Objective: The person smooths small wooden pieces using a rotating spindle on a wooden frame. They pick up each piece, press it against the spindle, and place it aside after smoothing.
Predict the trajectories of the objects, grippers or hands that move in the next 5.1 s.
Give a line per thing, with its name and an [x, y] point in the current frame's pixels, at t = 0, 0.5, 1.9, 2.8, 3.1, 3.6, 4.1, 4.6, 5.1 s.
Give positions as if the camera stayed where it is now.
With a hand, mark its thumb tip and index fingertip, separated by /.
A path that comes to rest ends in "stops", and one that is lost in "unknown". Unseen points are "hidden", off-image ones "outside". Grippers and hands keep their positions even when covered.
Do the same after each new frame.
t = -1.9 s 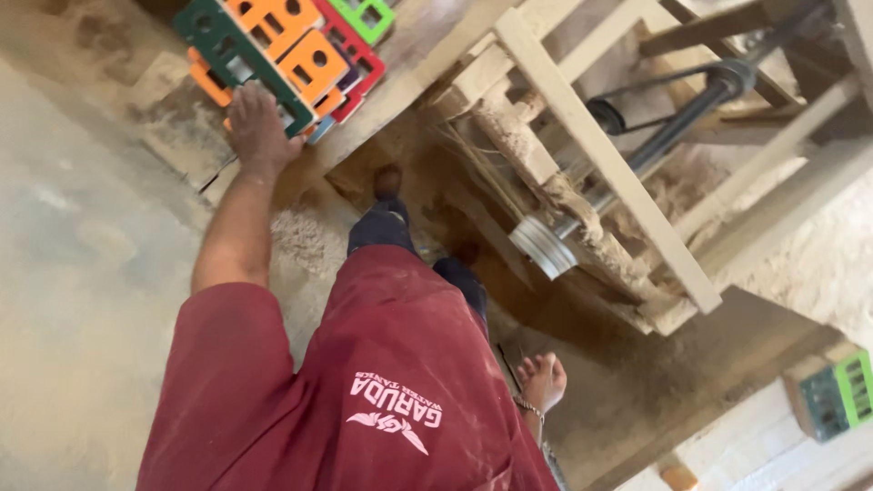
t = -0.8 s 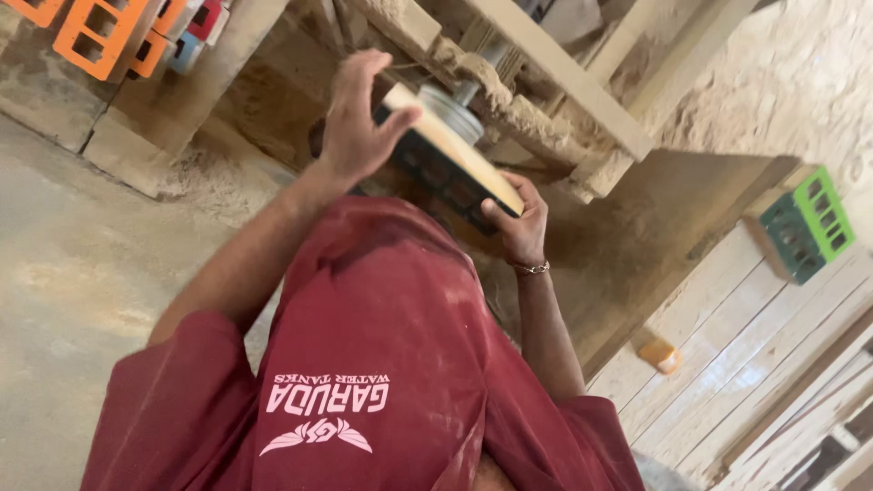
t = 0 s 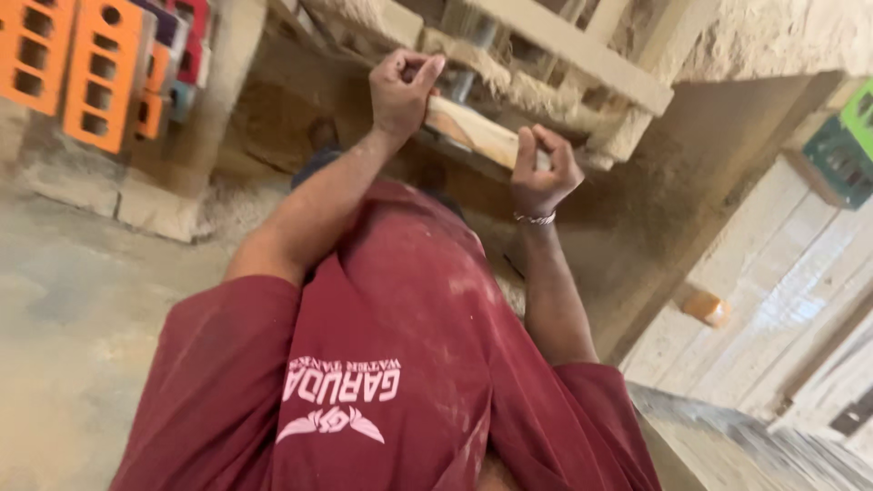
dark green wooden block with cutouts: [475, 136] [381, 105] [427, 118] [558, 167] [531, 173] [436, 138] [429, 119] [385, 102] [382, 109]
left hand: [437, 64]/[434, 70] [323, 27]/[316, 37] [361, 72]/[388, 97] [508, 175]/[517, 136] [488, 175]/[498, 138] [389, 146]/[391, 106] [298, 39]/[356, 43] [333, 33]/[349, 63] [327, 37]/[339, 65]
right hand: [526, 134]/[539, 133] [439, 91]/[440, 90] [408, 140]/[433, 107] [610, 163]/[612, 166] [592, 167]/[588, 180] [487, 124]/[483, 133] [524, 107]/[512, 119] [380, 133]/[420, 107] [397, 107]/[403, 87]

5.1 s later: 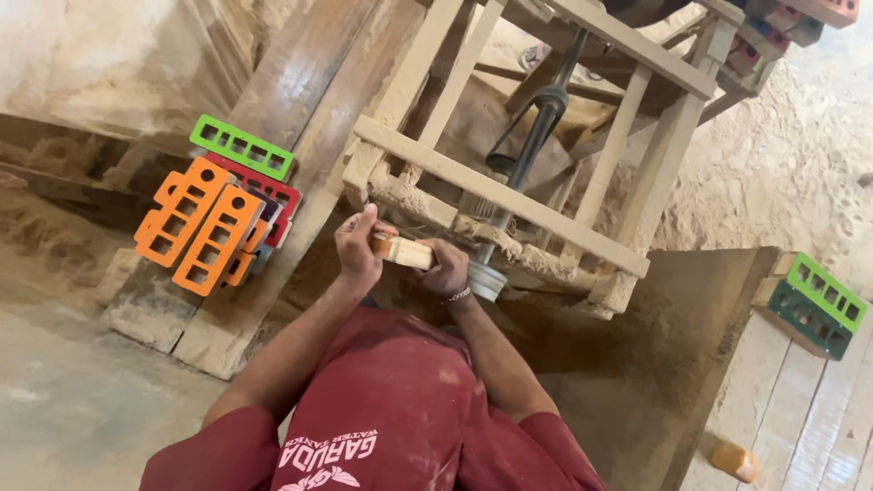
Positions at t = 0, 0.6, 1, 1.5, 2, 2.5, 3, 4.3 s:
dark green wooden block with cutouts: [404, 251] [549, 254] [696, 350] [767, 356] [802, 368] stops
orange wooden block with cutouts: [218, 240] [218, 240] [218, 240] [218, 240] [218, 240] [218, 240] [241, 230] [533, 356]
left hand: [369, 204]/[375, 222] [487, 275]/[489, 255] [613, 343]/[609, 329] [468, 353]/[465, 344] [342, 392]/[326, 399] [287, 303]/[284, 295] [265, 255]/[253, 247] [470, 326]/[455, 308]
right hand: [414, 251]/[419, 237] [494, 318]/[542, 277] [587, 375]/[629, 357] [693, 322]/[728, 336] [697, 296]/[736, 303] [535, 360]/[556, 355] [471, 399]/[475, 399] [574, 340]/[566, 349]

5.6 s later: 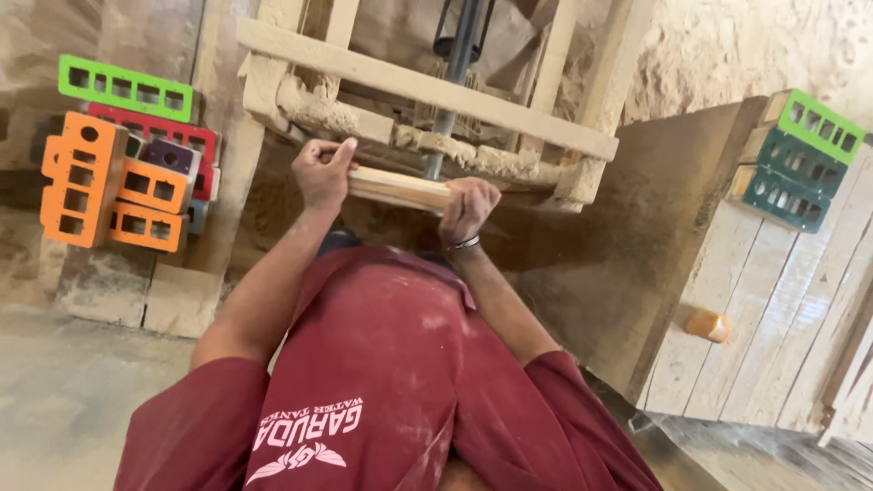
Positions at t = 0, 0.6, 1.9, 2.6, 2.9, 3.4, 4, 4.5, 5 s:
orange wooden block with cutouts: [400, 191] [393, 174] [354, 190] [404, 188] [465, 221] [466, 222] [385, 199] [398, 189] [370, 199]
left hand: [349, 140]/[341, 149] [283, 124]/[295, 114] [320, 152]/[355, 161] [392, 193]/[369, 144] [426, 221]/[415, 185] [432, 207]/[433, 179] [356, 202]/[341, 178] [269, 145]/[287, 106] [264, 131]/[298, 155]
right hand: [455, 187]/[451, 187] [484, 165]/[474, 174] [364, 196]/[385, 169] [398, 178]/[399, 156] [517, 206]/[534, 169] [505, 193]/[513, 191] [417, 170]/[421, 172] [470, 167]/[469, 169] [401, 214]/[428, 187]

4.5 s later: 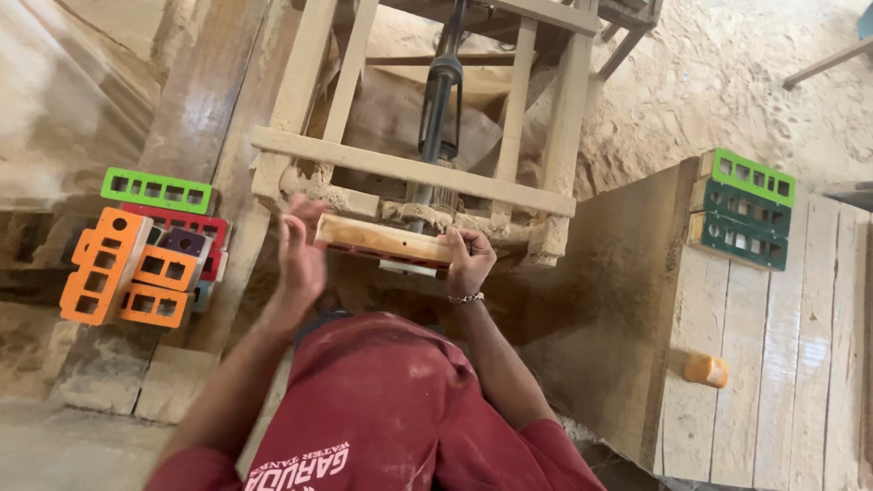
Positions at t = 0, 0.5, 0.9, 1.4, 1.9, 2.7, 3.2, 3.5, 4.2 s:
orange wooden block with cutouts: [386, 241] [370, 254] [341, 248] [350, 248] [362, 240] [549, 257] [718, 232] [734, 229] [836, 236]
left hand: [285, 219]/[300, 192] [281, 215]/[308, 233] [283, 217]/[308, 233] [316, 235]/[322, 233] [347, 244]/[339, 206] [563, 287]/[555, 282] [422, 322]/[414, 320] [313, 356]/[295, 360] [241, 306]/[216, 299]
right hand: [454, 232]/[454, 235] [395, 273]/[418, 250] [367, 251]/[368, 242] [365, 258]/[371, 243] [366, 250]/[374, 230] [577, 299]/[594, 305] [728, 232]/[745, 234] [728, 237]/[758, 238] [489, 291]/[504, 275]

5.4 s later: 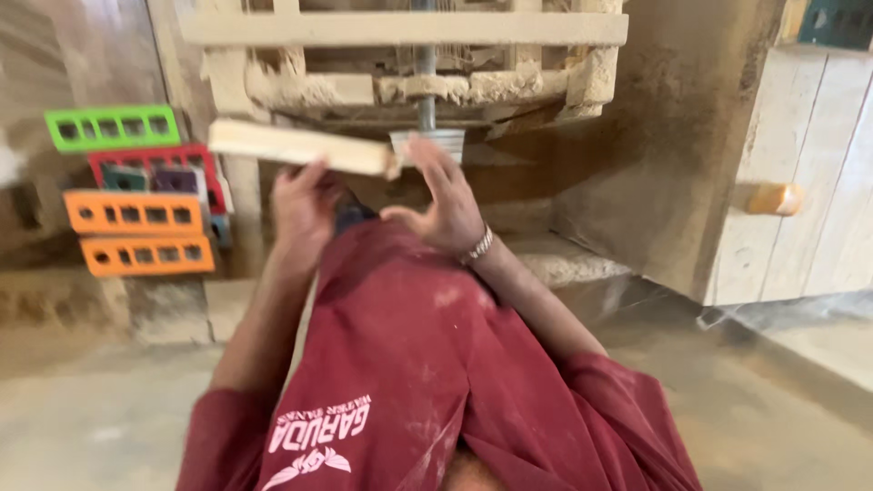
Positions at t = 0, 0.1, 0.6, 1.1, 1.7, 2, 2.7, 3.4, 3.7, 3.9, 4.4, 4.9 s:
orange wooden block with cutouts: [303, 147] [397, 140] [552, 192] [524, 146] [454, 152] [427, 146] [437, 117] [412, 120] [479, 87] [560, 93] [542, 143] [435, 151]
left hand: [317, 159]/[310, 148] [409, 163]/[397, 158] [471, 170]/[459, 161] [443, 103]/[449, 130] [393, 122]/[396, 149] [355, 123]/[364, 147] [376, 91]/[415, 90] [347, 109]/[377, 107] [453, 131]/[427, 91] [477, 138]/[461, 104] [487, 168]/[477, 135] [398, 178]/[381, 152]
right hand: [384, 214]/[410, 147] [425, 192]/[453, 131] [599, 152]/[601, 156] [558, 116]/[570, 121] [498, 130]/[504, 133] [457, 112]/[464, 113] [440, 149]/[472, 118] [415, 137]/[422, 109] [451, 105]/[453, 89] [586, 79]/[586, 41] [579, 117]/[575, 100] [465, 121]/[463, 101]

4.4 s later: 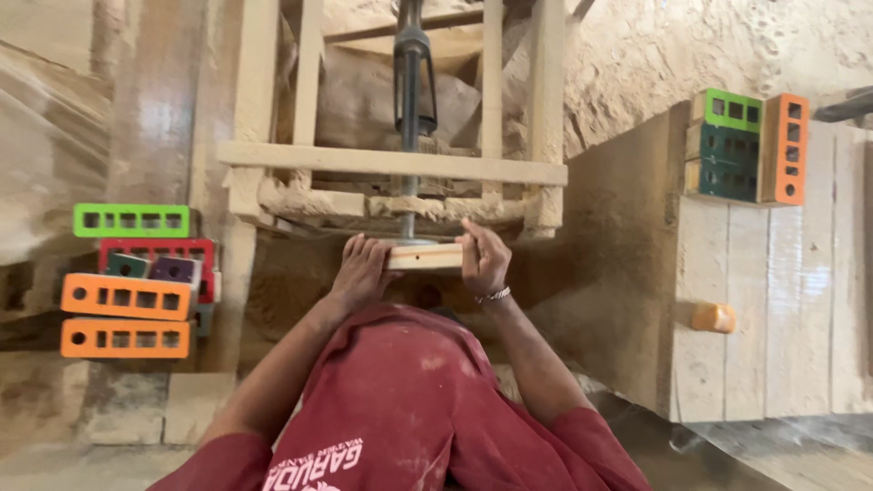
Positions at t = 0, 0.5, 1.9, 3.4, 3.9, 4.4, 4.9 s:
orange wooden block with cutouts: [426, 256] [342, 256] [328, 260] [678, 134] [738, 121] [752, 145] [752, 145]
left hand: [400, 272]/[390, 243] [320, 276]/[307, 252] [280, 238]/[306, 243] [570, 231]/[565, 220] [390, 329]/[384, 334] [306, 339]/[297, 344] [214, 312]/[172, 308]
right hand: [471, 235]/[467, 221] [380, 231]/[377, 214] [342, 264]/[354, 245] [643, 188]/[672, 173] [706, 148]/[717, 155] [600, 203]/[616, 203] [445, 318]/[451, 291]

